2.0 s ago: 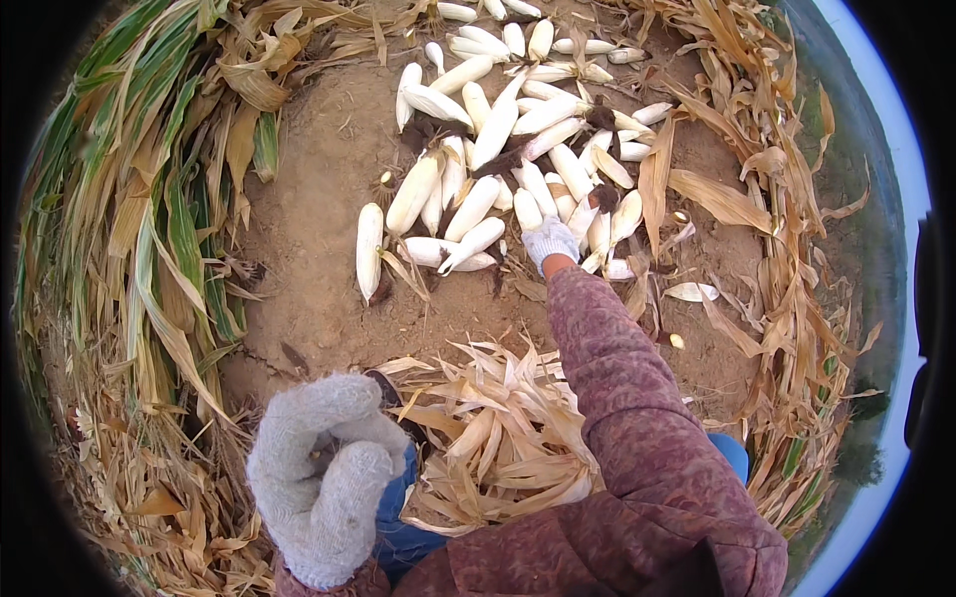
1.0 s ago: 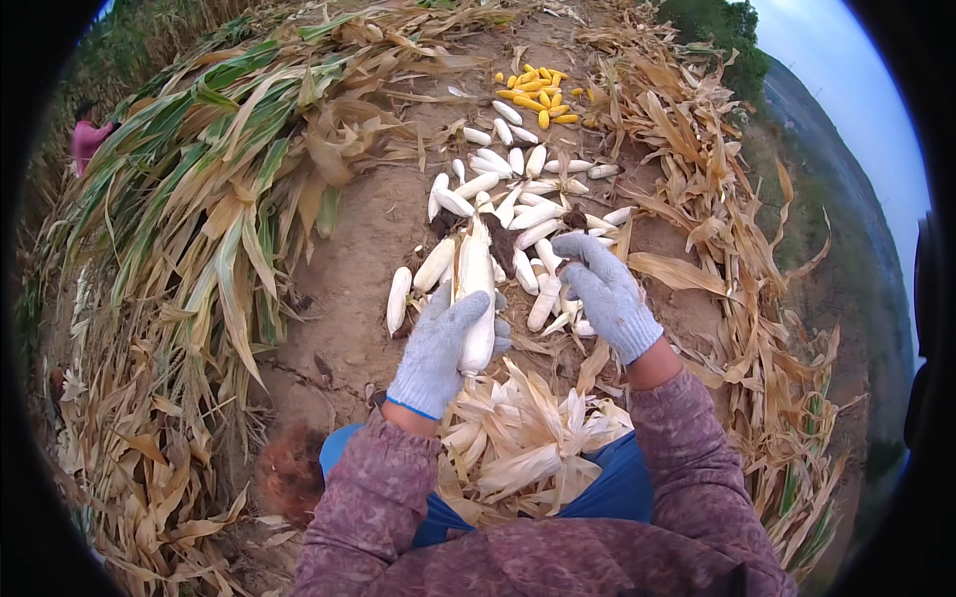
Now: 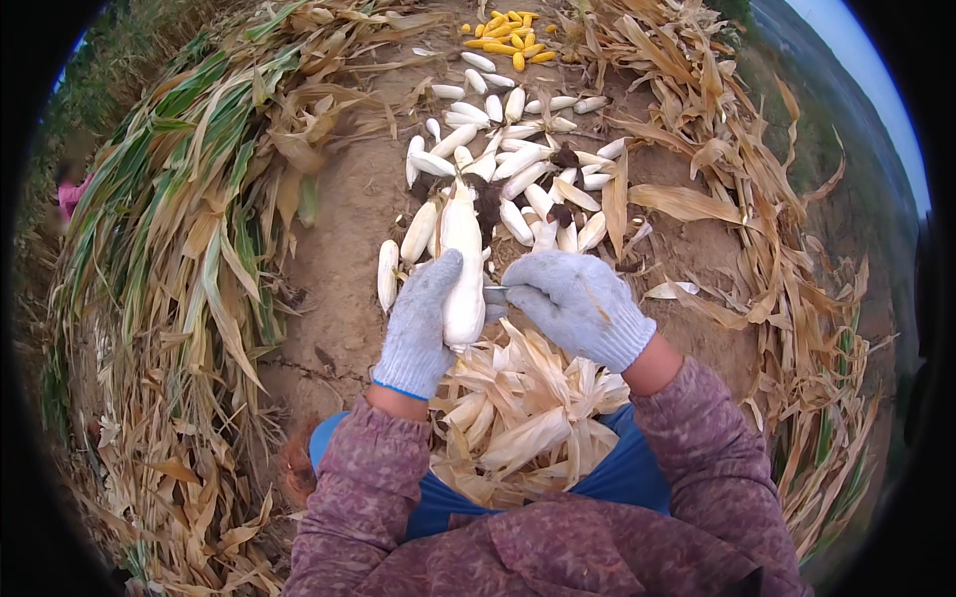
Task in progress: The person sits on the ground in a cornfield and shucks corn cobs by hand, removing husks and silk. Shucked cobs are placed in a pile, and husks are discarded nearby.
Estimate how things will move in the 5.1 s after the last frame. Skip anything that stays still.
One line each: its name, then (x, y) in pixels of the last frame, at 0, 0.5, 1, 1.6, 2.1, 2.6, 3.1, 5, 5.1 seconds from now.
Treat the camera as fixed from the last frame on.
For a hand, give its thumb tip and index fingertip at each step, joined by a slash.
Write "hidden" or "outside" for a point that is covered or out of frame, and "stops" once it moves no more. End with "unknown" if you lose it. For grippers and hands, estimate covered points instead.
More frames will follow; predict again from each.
large corn cob: (462, 266) (474, 288) (450, 282) (477, 298) (431, 278) (451, 282) (441, 291) (485, 241) (485, 239)
clump of dark brown corn silk: (475, 185) (457, 184) (439, 183) (509, 210) (401, 180) (418, 210) (383, 228) (407, 253) (407, 253)
small metal husking pick: (494, 288) (501, 300) (565, 226) (503, 328) hidden hidden hidden hidden hidden
left hand: (448, 255)/(473, 252) (466, 289)/(486, 290) (429, 274)/(464, 260) (450, 285)/(475, 276) (419, 259)/(448, 251) (395, 249)/(425, 229) (371, 237)/(396, 220) (382, 230)/(394, 220) (380, 229)/(392, 219)
right hand: (519, 292)/(514, 283) (523, 288)/(523, 277) (581, 232)/(583, 228) (524, 313)/(525, 303) (547, 236)/(542, 243) (470, 353)/(478, 315) (469, 347)/(483, 295) (466, 272)/(458, 294) (469, 268)/(460, 295)

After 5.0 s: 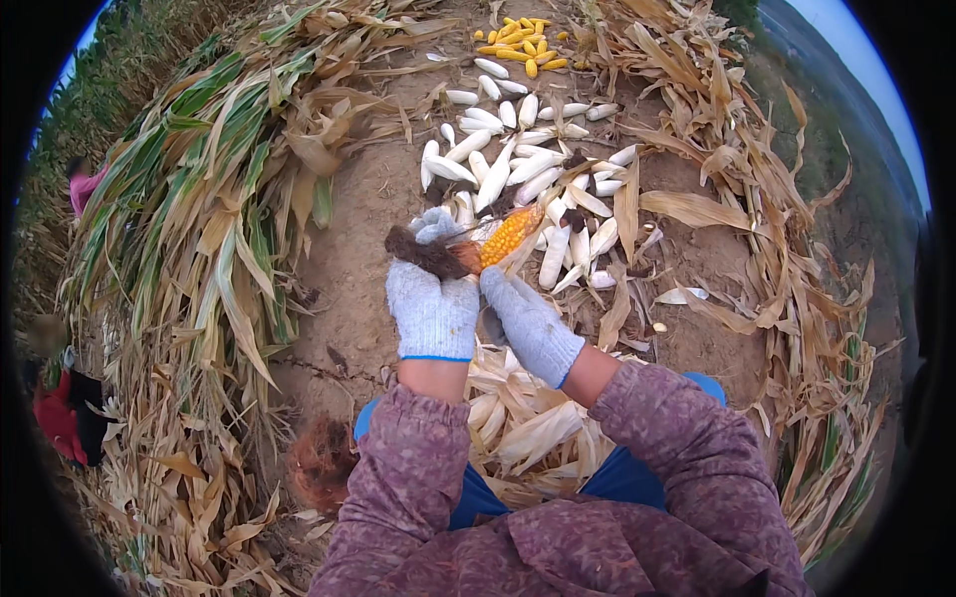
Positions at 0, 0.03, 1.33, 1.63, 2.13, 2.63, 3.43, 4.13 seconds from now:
large corn cob: (505, 240) (505, 239) (517, 258) (500, 286) (531, 244) (523, 253) (504, 266) (481, 329)
clump of dark brown corn silk: (426, 252) (426, 252) (378, 274) (437, 291) (306, 299) (291, 423) (317, 453) hidden
pale corn husk: hidden hidden (512, 368) (522, 414) (528, 380) (537, 383) (525, 390) (539, 447)
left hand: (403, 229)/(415, 218) (401, 228)/(413, 218) (358, 248)/(358, 222) (425, 260)/(446, 245) (286, 306)/(278, 273) (271, 432)/(264, 429) (297, 484)/(294, 482) (335, 323)/(360, 270)
right hand: (485, 271)/(476, 293) (488, 267)/(478, 294) (507, 312)/(520, 287) (505, 352)/(502, 317) (525, 302)/(520, 275) (528, 302)/(518, 289) (513, 318)/(504, 300) (500, 398)/(486, 355)

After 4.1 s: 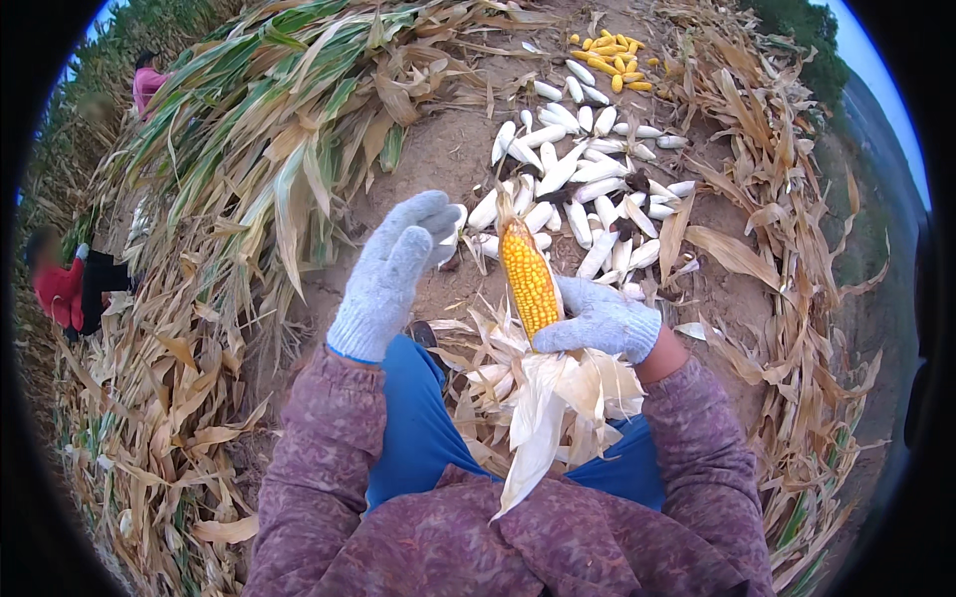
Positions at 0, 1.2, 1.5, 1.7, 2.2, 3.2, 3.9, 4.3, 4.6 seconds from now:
large corn cob: (529, 281) (572, 255) (570, 242) (615, 231) (621, 228) (576, 257) (621, 233) (676, 211) (662, 210)
pale corn husk: (550, 403) (509, 249) (499, 243) (506, 228) (524, 278) (506, 357) (518, 308) (568, 264) (568, 266)
left hand: (413, 227)/(438, 198) (460, 208)/(488, 209) (438, 196)/(466, 198) (392, 196)/(426, 190) (346, 190)/(376, 192) (553, 261)/(552, 245) (439, 188)/(452, 189) (289, 273)/(290, 266) (272, 375)/(269, 371)
right hand: (531, 343)/(524, 309) (536, 266)/(535, 251) (557, 248)/(551, 250) (607, 225)/(603, 234) (598, 243)/(607, 234) (556, 294)/(571, 279) (596, 252)/(603, 236) (653, 220)/(650, 214) (646, 217)/(641, 219)

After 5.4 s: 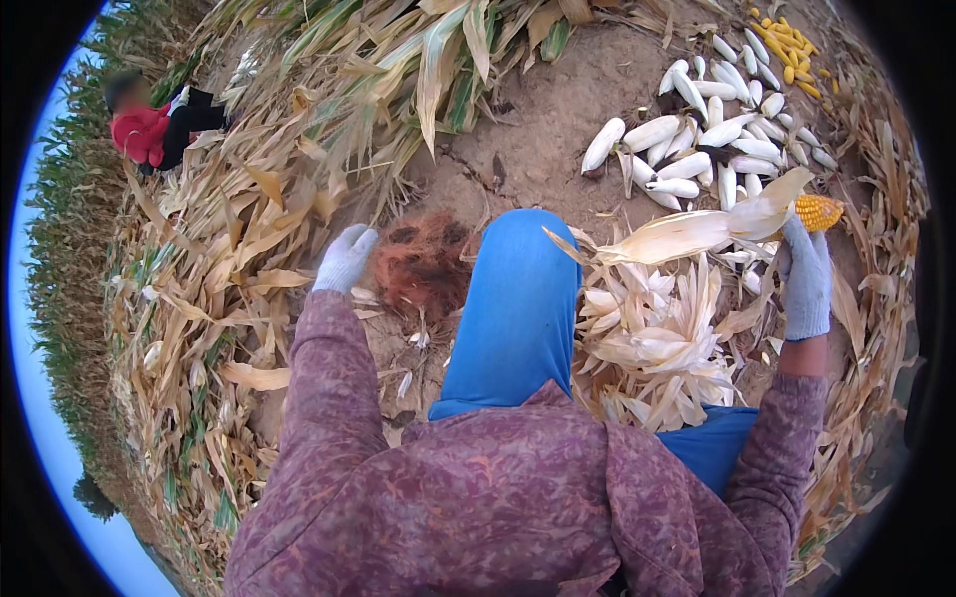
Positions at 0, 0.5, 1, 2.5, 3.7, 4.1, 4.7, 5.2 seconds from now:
large corn cob: (810, 213) (764, 204) (726, 206) (699, 207) (636, 284) (771, 167) (827, 144) (827, 144)
pale corn husk: (695, 233) (670, 258) (701, 269) hidden hidden hidden hidden hidden
left hand: (371, 236)/(361, 227) (475, 133)/(467, 111) (721, 217)/(716, 217) (729, 283)/(720, 257) (704, 157)/(708, 152) (689, 132)/(695, 128) (705, 202)/(706, 191) (710, 213)/(715, 206)
right hand: (790, 213)/(785, 214) (769, 225)/(770, 205) (776, 233)/(773, 206) (760, 208)/(761, 195) (661, 269)/(663, 270) (819, 192)/(793, 183) (727, 226)/(729, 249) (717, 219)/(716, 235)

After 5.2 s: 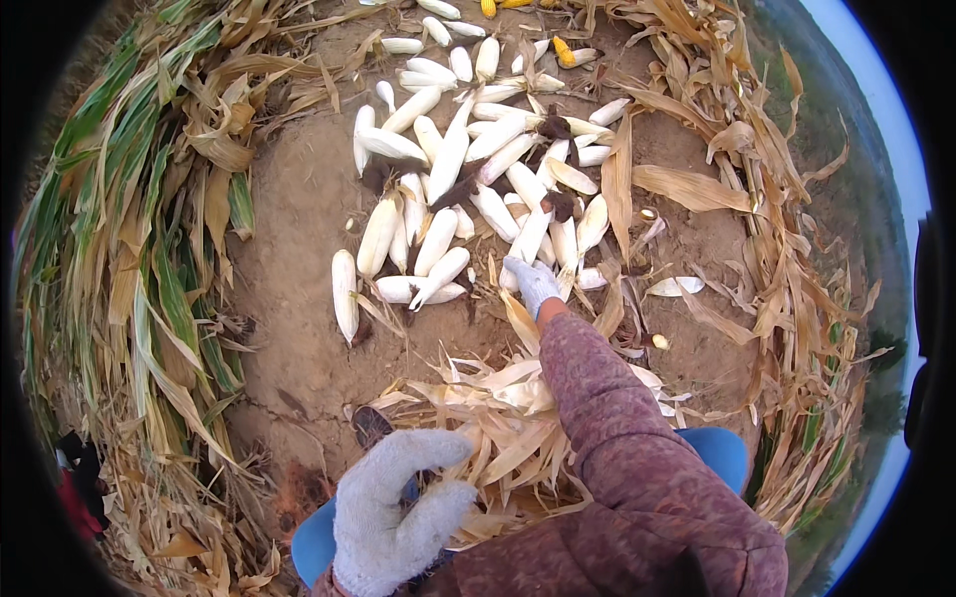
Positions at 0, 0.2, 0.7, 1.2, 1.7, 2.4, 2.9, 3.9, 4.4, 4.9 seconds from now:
slender corn cob in pale husk: (526, 246) (493, 238) (434, 424) (468, 432) (526, 496) (477, 475) (519, 519) (496, 516) (445, 504) (452, 508)
small metal husking pick: hidden hidden hidden (516, 473) (518, 487) (520, 506) (532, 487) (557, 440) hidden hidden
left hand: (453, 489)/(456, 456) (445, 477)/(436, 442) (430, 416)/(437, 358) (422, 407)/(465, 384) (479, 480)/(519, 455) (413, 438)/(475, 407) (476, 502)/(534, 471) (438, 472)/(515, 461) (435, 515)/(429, 412) (361, 469)/(372, 406)
right hand: (506, 259)/(519, 263) (492, 253)/(482, 254) (486, 452)/(485, 393) (544, 475)/(537, 454) (637, 346)/(635, 322) (545, 505)/(544, 484) (637, 323)/(634, 306) (589, 446)/(589, 423) (501, 497)/(491, 464) (492, 524)/(493, 453)

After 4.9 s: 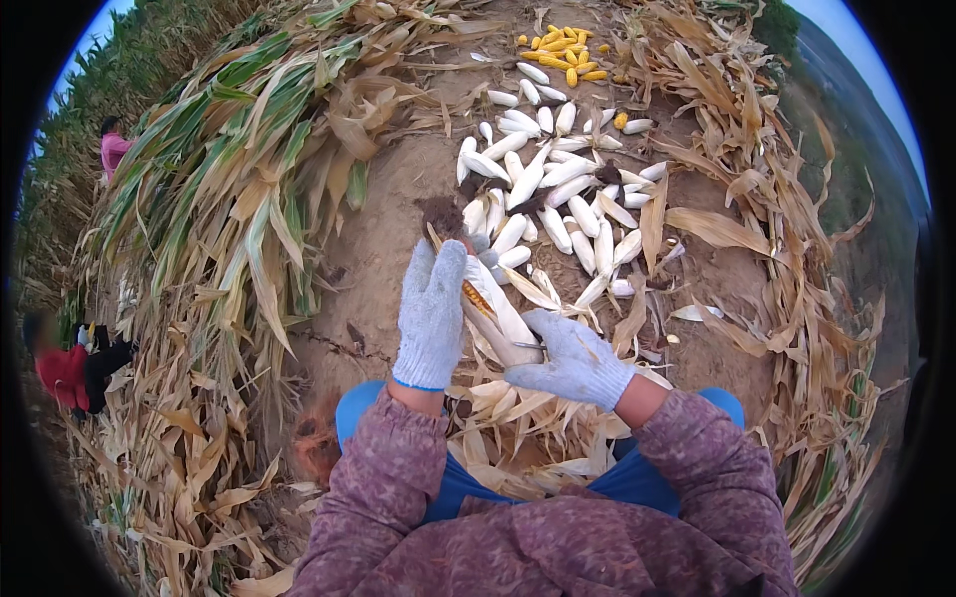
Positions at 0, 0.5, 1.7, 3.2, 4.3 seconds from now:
slender corn cob in pale husk: (490, 309) (494, 316) (499, 315) (493, 301) (507, 274)
left hand: (452, 243)/(464, 232) (436, 238)/(457, 240) (436, 230)/(475, 241) (434, 255)/(460, 251) (453, 255)/(439, 246)
right hand: (509, 377)/(522, 329) (510, 375)/(530, 335) (513, 371)/(527, 329) (522, 354)/(527, 301) (504, 302)/(514, 257)

